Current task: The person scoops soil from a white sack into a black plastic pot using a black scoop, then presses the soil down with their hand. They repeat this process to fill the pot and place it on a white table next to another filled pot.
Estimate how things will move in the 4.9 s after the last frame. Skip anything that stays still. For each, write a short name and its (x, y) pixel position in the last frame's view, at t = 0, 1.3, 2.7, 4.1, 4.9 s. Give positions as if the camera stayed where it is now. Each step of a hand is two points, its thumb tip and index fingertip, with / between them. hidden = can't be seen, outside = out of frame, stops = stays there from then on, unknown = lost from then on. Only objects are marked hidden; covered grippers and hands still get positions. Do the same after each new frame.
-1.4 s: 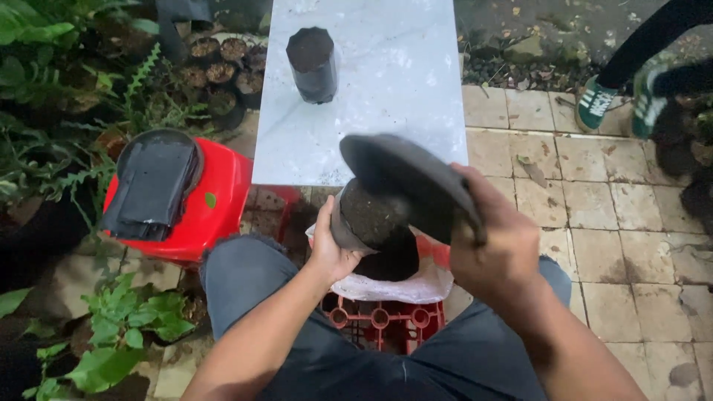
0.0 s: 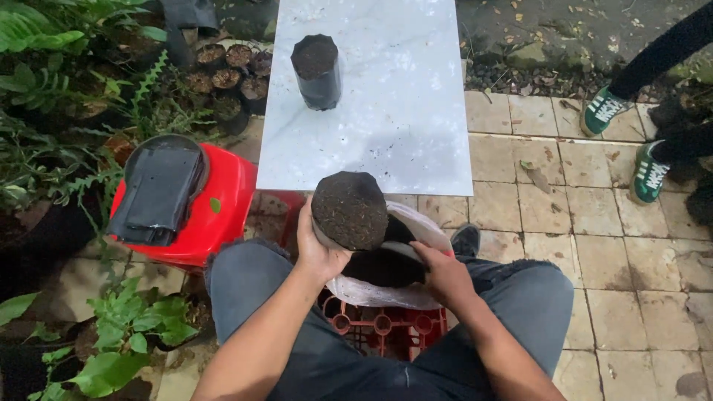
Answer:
left hand: (312, 192)/(336, 198) (318, 195)/(344, 198) (319, 190)/(354, 194) (326, 187)/(358, 189) (332, 183)/(362, 185)
right hand: (418, 275)/(413, 242) (321, 245)/(329, 199) (336, 247)/(338, 199) (320, 242)/(338, 192) (318, 249)/(341, 192)

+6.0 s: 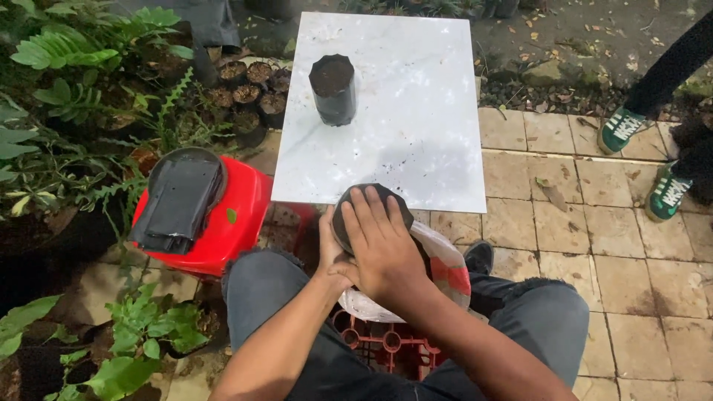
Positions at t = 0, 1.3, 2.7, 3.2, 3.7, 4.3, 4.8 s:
black plastic polybag pot: (368, 221) (390, 118) (377, 81) (375, 88) stops
left hand: (355, 191)/(380, 194) (354, 117)/(355, 124) (368, 128)/(368, 128) (391, 217)/(389, 223) (350, 220)/(381, 233) (292, 205)/(296, 190) (172, 244)/(182, 234)
right hand: (324, 267)/(343, 205) (371, 150)/(396, 126) (374, 122)/(402, 81) (405, 228)/(395, 207) (396, 257)/(412, 232) (403, 260)/(411, 231) (396, 264)/(396, 240)

